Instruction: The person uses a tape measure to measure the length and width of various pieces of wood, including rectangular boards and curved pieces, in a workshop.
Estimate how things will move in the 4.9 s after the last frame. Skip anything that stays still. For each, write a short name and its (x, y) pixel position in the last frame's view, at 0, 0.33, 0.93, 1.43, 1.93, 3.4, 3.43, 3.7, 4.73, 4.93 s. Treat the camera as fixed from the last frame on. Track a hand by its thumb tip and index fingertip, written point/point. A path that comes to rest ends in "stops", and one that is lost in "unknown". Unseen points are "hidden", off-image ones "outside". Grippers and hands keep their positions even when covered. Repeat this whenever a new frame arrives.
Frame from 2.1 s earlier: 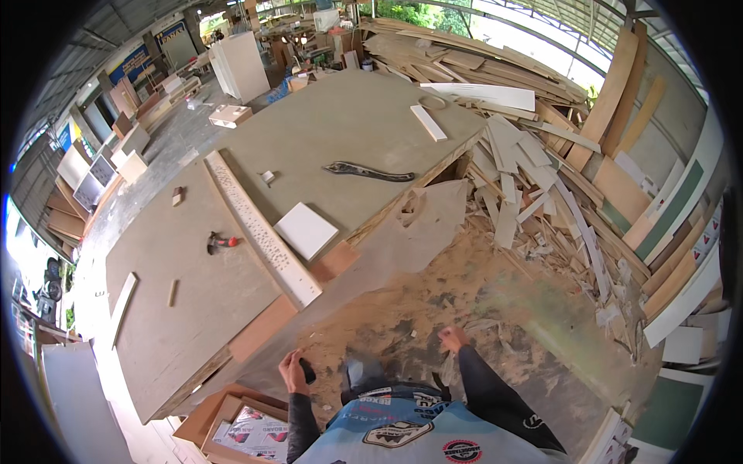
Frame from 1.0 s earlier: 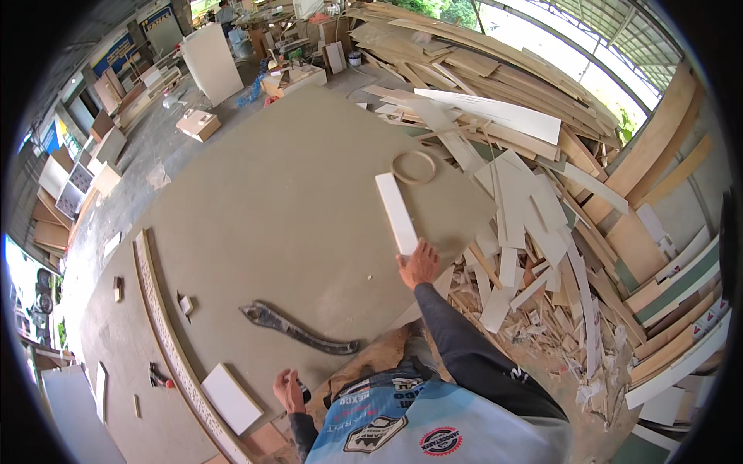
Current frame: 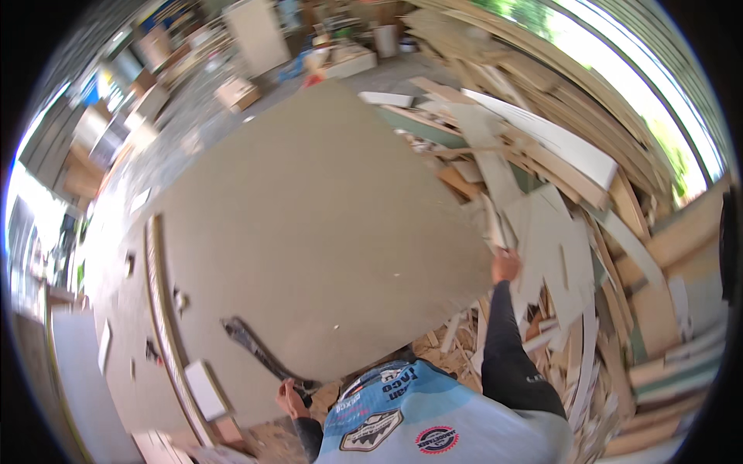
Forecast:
black tape measure: (304, 398) (311, 400) (263, 421) hidden hidden (347, 373) (346, 371) (336, 382) (284, 461) outside
small white block: (181, 300) (181, 300) (181, 300) (181, 300) (195, 322) hidden hidden hidden hidden hidden
white square board: (207, 390) (207, 390) (207, 390) (207, 390) (208, 386) (493, 349) (498, 350) (522, 321) hidden hidden
left hand: (291, 380)/(292, 380) (294, 385)/(294, 384) (247, 414)/(242, 417) (231, 406)/(211, 407) (234, 402)/(216, 406) (366, 375)/(355, 362) (365, 374)/(354, 361) (348, 382)/(339, 373) (270, 448)/(271, 446) outside
right hand: (497, 250)/(507, 248) (512, 245)/(515, 249) (344, 276)/(344, 266) (207, 299)/(202, 286) (209, 321)/(208, 302) (504, 358)/(498, 355) (508, 361)/(502, 358) (530, 326)/(526, 328) (336, 396)/(341, 391) (270, 436)/(274, 431)

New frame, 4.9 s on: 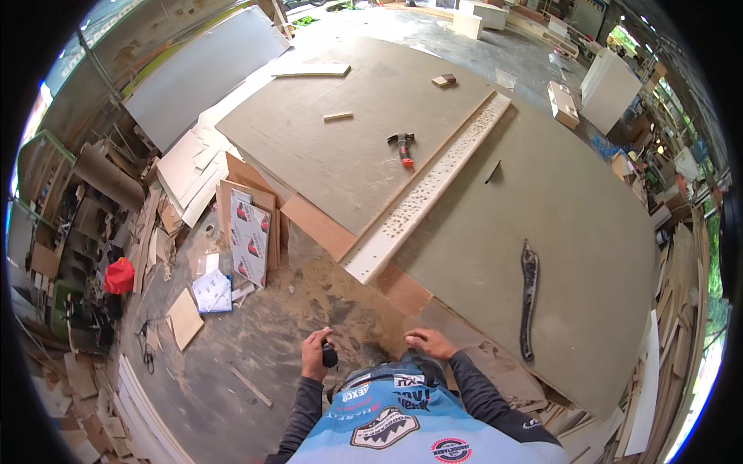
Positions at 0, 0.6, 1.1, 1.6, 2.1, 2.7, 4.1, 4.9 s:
black tape measure: (329, 355) (263, 288) (228, 205) hidden hidden hidden (250, 180) (243, 142)
small wooden stick: (338, 116) (338, 116) (336, 117) (397, 99) (446, 73) (435, 85) (257, 153) (349, 287)
wooden block with brown sandpaper: (445, 80) (445, 80) (445, 80) (445, 80) (444, 82) (443, 86) (262, 145) (235, 116)
long white board strip: (311, 71) (311, 71) (311, 71) (311, 71) (321, 71) (285, 84) (237, 115) (237, 115)
left hand: (326, 331)/(330, 332) (259, 270)/(259, 271) (228, 191)/(229, 192) (305, 93)/(307, 73) (312, 83)/(325, 66) (296, 80)/(281, 80) (262, 158)/(271, 164) (244, 124)/(240, 129)
right hand: (408, 340)/(407, 338) (358, 192)/(358, 194) (345, 135)/(347, 122) (399, 114)/(405, 114) (452, 86)/(460, 81) (443, 99)/(448, 94) (258, 168)/(263, 164) (343, 301)/(341, 298)

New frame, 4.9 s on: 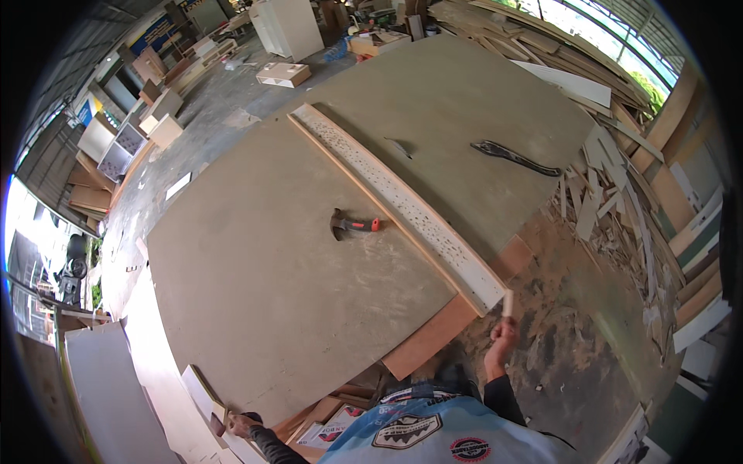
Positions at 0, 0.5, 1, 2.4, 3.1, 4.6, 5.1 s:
black tape measure: (252, 420) (344, 361) (402, 393) hidden hidden hidden hidden
small wooden stick: (507, 307) (574, 279) hidden hidden hidden hidden hidden
long perforated wooden T-square: (401, 201) (401, 201) (401, 201) (352, 239) (297, 261) (305, 268) (312, 278)
claw hammer with red and black handle: (353, 225) (353, 225) (353, 225) (353, 225) (347, 228) (423, 310) (415, 322)
left hand: (230, 413)/(232, 419) (317, 347)/(322, 345) (381, 375)/(374, 386) (415, 336)/(399, 332) (374, 371)/(378, 372) (379, 365)/(380, 361) (384, 367)/(384, 364)
right hand: (507, 318)/(502, 322) (578, 285)/(576, 291) (523, 244)/(517, 249) (455, 333)/(453, 328) (358, 248)/(356, 236) (424, 307)/(422, 317) (420, 317)/(411, 329)

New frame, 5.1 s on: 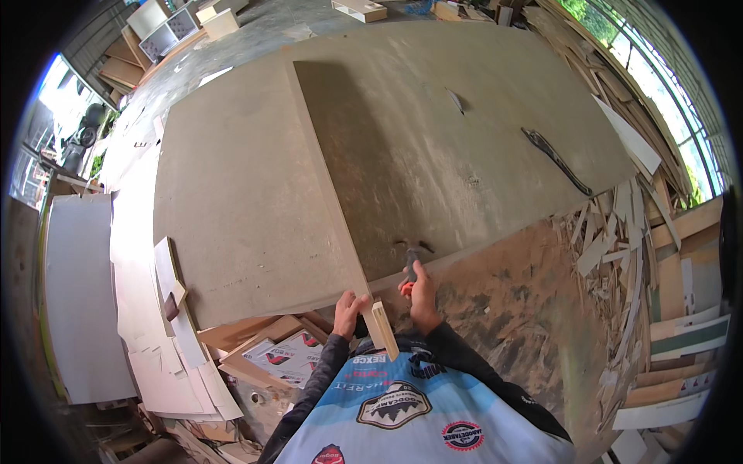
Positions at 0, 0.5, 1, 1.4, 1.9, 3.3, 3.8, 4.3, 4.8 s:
black tape measure: hidden hidden hidden hidden hidden hidden (312, 382) (305, 390) (319, 446)
long perforated wooden T-square: (324, 186) (324, 182) (324, 185) (319, 184) (311, 186) (304, 217) (298, 220) (283, 229) (298, 259)
claw hammer with red and black handle: (411, 262) (402, 261) (409, 266) (402, 263) (363, 270) (356, 206) (318, 196) (321, 201) (336, 177)
left hand: (363, 297)/(363, 295) (354, 301)/(355, 298) (350, 301)/(350, 303) (344, 300)/(340, 307) (337, 305)/(336, 305) (321, 361)/(326, 355) (324, 366)/(329, 355) (315, 377)/(321, 366) (331, 439)/(335, 420)
right hand: (418, 259)/(404, 269) (407, 259)/(393, 270) (410, 263)/(395, 272) (398, 262)/(386, 271) (370, 270)/(366, 285) (353, 202)/(342, 210) (316, 196)/(317, 210) (320, 197)/(314, 209) (330, 172)/(323, 185)

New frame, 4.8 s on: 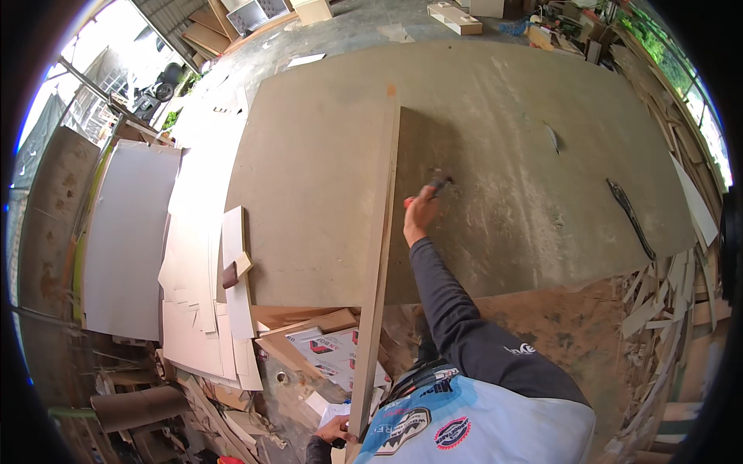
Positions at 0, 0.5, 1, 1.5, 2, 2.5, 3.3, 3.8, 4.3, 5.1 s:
black tape measure: (339, 442) (336, 441) (332, 432) (327, 423) (352, 366) (375, 347) (437, 291) (495, 293) (510, 289) (515, 305)
long perforated wooden T-square: (378, 261) (366, 256) (352, 246) (349, 241) (380, 209) (423, 202) (431, 162) (431, 162) (414, 145) (398, 91)
claw hammer with red and black handle: (433, 189) (393, 186) (401, 180) (399, 204) (505, 244) (571, 288) (546, 254) (552, 251) stops
left hand: (354, 439)/(363, 422) (349, 439)/(360, 425) (341, 435)/(352, 420) (341, 420)/(350, 404) (369, 355)/(371, 350) (436, 324)/(394, 315) (427, 249)/(438, 248) (485, 260)/(482, 248) (399, 242)/(371, 219) (393, 237)/(369, 224)
right hand: (429, 183)/(418, 193) (396, 182)/(390, 197) (398, 174)/(385, 185) (401, 200)/(394, 209) (506, 246)/(495, 254) (570, 294)/(562, 297) (551, 261)/(551, 267) (509, 276)/(492, 272) (510, 278)/(501, 279) (516, 292)/(509, 294)

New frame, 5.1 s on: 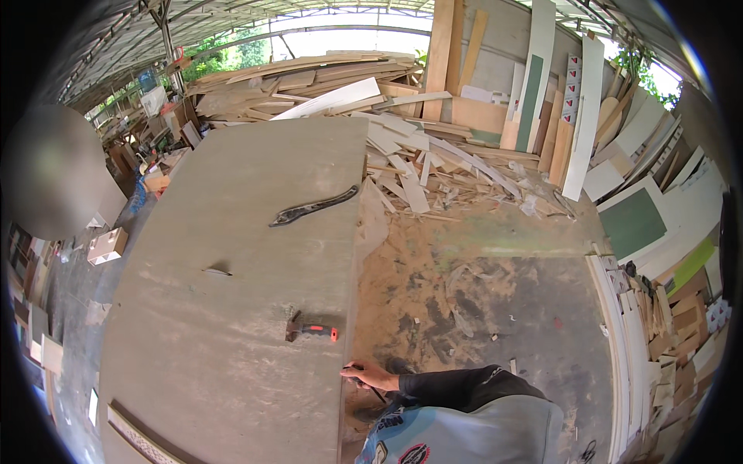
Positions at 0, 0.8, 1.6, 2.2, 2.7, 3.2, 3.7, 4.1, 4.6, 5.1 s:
left hand: (273, 458)/outside (270, 426)/(253, 437) (300, 339)/(285, 346) (318, 283)/(301, 290) (320, 285)/(303, 293) (319, 281)/(305, 290) (359, 251)/(346, 256) (404, 263)/(396, 271) (441, 256)/(430, 259) (544, 204)/(541, 207)
right hand: (341, 372)/(344, 375) (410, 342)/(415, 351) (455, 356)/(463, 366) (436, 301)/(445, 309) (425, 296)/(436, 303) (432, 285)/(439, 294) (473, 316)/(479, 332) (502, 291)/(506, 307) (515, 305)/(514, 318) (547, 292)/(544, 296)

